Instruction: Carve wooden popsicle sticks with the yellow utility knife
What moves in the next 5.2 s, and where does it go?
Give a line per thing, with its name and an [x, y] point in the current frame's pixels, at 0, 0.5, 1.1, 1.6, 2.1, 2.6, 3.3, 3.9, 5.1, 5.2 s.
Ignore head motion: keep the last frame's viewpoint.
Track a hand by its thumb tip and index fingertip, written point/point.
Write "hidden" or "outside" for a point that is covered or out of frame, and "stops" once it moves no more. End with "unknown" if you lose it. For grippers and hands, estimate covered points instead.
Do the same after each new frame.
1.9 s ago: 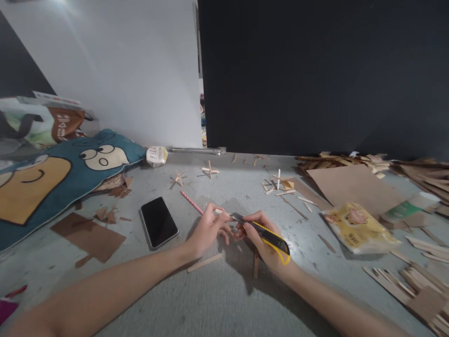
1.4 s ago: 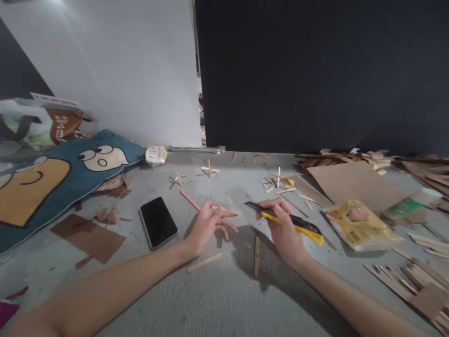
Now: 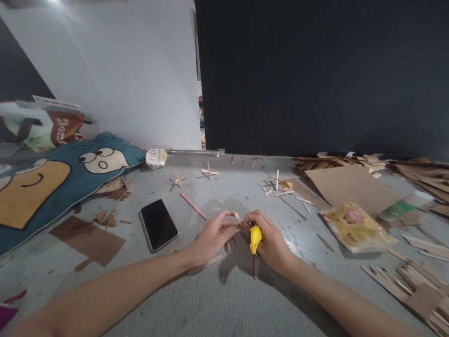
yellow and black utility knife: [255, 238] [251, 261] [254, 249] [254, 246] [249, 249] [253, 241] [249, 250] [250, 243] [250, 239] [252, 239]
short wooden popsicle stick: [238, 218] [230, 239] [242, 228] [236, 225] [231, 222] [235, 228] [235, 216] [238, 219] [241, 217] [242, 217]
left hand: [241, 226]/[239, 219] [239, 221]/[235, 253] [245, 232]/[240, 246] [250, 238]/[246, 242] [225, 212]/[232, 224] [241, 226]/[232, 229] [243, 233]/[242, 232] [246, 240]/[245, 227] [245, 237]/[246, 226] [244, 236]/[247, 227]
right hand: [251, 230]/[243, 228] [248, 244]/[236, 240] [244, 236]/[237, 232] [242, 237]/[238, 234] [252, 236]/[239, 234] [252, 231]/[243, 227] [242, 236]/[236, 231] [244, 230]/[236, 227] [247, 230]/[242, 226] [246, 228]/[242, 226]

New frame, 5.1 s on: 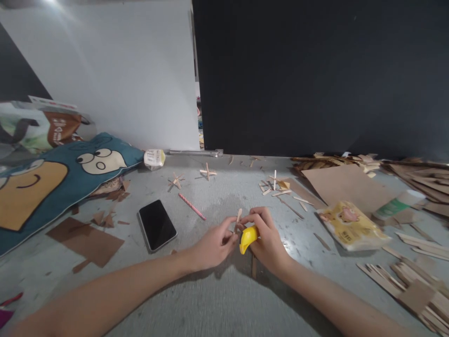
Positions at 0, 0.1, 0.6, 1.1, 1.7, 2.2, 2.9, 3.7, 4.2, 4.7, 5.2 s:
yellow and black utility knife: [248, 239] [249, 239] [282, 234] [262, 252] [258, 253] [258, 255] [267, 246] [264, 249] stops
short wooden popsicle stick: [239, 217] [240, 217] [228, 212] [228, 215] [229, 215] [229, 217] [230, 215] stops
left hand: [243, 236]/[244, 226] [242, 236]/[245, 227] [238, 222]/[234, 218] [239, 225]/[234, 218] [239, 226]/[234, 216] [240, 227]/[236, 218] [239, 225]/[238, 216] [237, 225]/[235, 212] [238, 227]/[235, 216] [240, 224]/[237, 217] [238, 223]/[237, 221]
right hand: [245, 230]/[240, 226] [244, 228]/[240, 226] [268, 219]/[253, 215] [242, 238]/[239, 229] [241, 239]/[237, 232] [240, 238]/[238, 234] [242, 231]/[243, 230] [243, 231]/[241, 228] [242, 233]/[244, 232] [241, 234]/[240, 231] [240, 232]/[240, 230]

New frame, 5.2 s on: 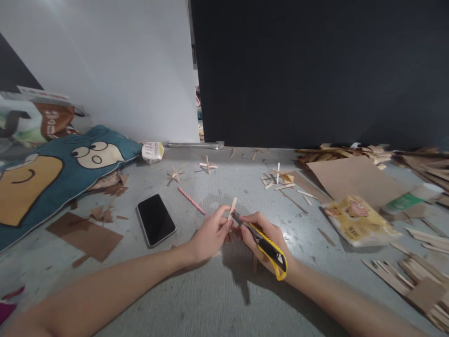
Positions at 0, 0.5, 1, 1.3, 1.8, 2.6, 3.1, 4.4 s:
yellow and black utility knife: [265, 244] [270, 231] [268, 233] [264, 242] [265, 243] [269, 236] [274, 241] [258, 253]
right hand: [241, 228]/[240, 225] [245, 219]/[244, 219] [244, 220]/[243, 219] [242, 227]/[241, 223] [241, 227]/[241, 223] [244, 220]/[243, 220] [247, 223]/[245, 221] [238, 237]/[238, 232]

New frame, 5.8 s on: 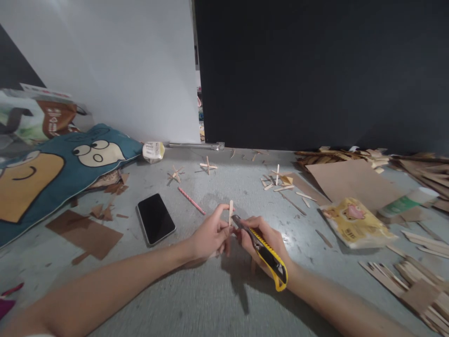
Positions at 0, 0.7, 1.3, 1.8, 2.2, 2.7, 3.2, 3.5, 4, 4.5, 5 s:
yellow and black utility knife: [264, 251] [268, 231] [248, 246] [248, 248] [247, 249] [245, 248] [246, 244] [247, 242] [257, 236] [259, 232] [248, 250]
short wooden popsicle stick: [231, 213] [227, 210] [236, 217] [237, 217] [238, 217] [237, 217] [239, 217] [240, 217] [241, 221] [238, 222] [227, 214]
left hand: [241, 224]/[235, 216] [242, 224]/[236, 217] [243, 236]/[242, 227] [243, 239]/[245, 233] [243, 238]/[247, 230] [245, 240]/[248, 232] [242, 238]/[248, 229] [241, 236]/[246, 230] [240, 238]/[245, 232] [240, 223]/[238, 226] [238, 215]/[230, 220]
right hand: [241, 232]/[241, 229] [245, 220]/[244, 220] [248, 230]/[240, 227] [242, 227]/[236, 225] [242, 227]/[236, 226] [241, 226]/[238, 228] [241, 225]/[241, 230] [240, 224]/[241, 230] [249, 218]/[246, 217] [247, 216]/[246, 221] [238, 230]/[242, 237]

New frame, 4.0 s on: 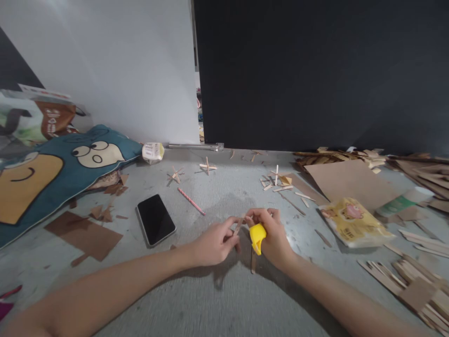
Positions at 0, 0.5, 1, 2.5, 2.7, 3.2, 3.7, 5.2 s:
yellow and black utility knife: [257, 236] [260, 232] [248, 250] stops
short wooden popsicle stick: [241, 221] [238, 223] [227, 214] [227, 214] [228, 214] [227, 211] [239, 217] [240, 218]
left hand: [240, 238]/[245, 232] [240, 223]/[238, 226] [239, 215]/[230, 221] [240, 220]/[231, 225] [241, 221]/[234, 227] [237, 221]/[235, 230] [239, 233]/[245, 234] [242, 237]/[248, 233]
right hand: [249, 218]/[246, 217] [247, 216]/[246, 221] [239, 230]/[242, 238] [239, 229]/[241, 238] [239, 229]/[241, 238] [241, 228]/[238, 226] [241, 231]/[239, 228] [243, 229]/[239, 230]

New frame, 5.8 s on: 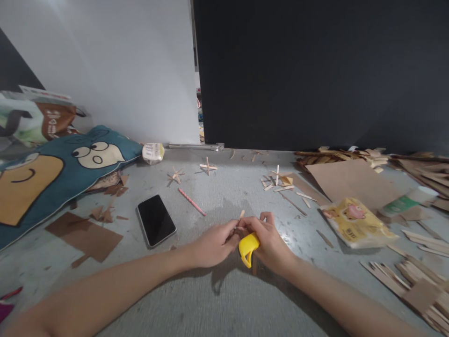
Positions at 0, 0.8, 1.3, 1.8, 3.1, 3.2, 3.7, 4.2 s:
yellow and black utility knife: [248, 247] [247, 249] [260, 245] [269, 237] [258, 249] stops
short wooden popsicle stick: [241, 218] [241, 219] [229, 208] [226, 208] [231, 210] stops
left hand: [242, 235]/[250, 233] [244, 232]/[250, 231] [235, 216]/[237, 217] [233, 215]/[232, 209] [235, 219]/[237, 214] [234, 220]/[237, 215] [234, 220]/[237, 215] [236, 219]/[235, 218]
right hand: [243, 230]/[240, 231] [244, 231]/[241, 233] [248, 230]/[245, 227] [247, 225]/[245, 220] [245, 236]/[237, 228] stops

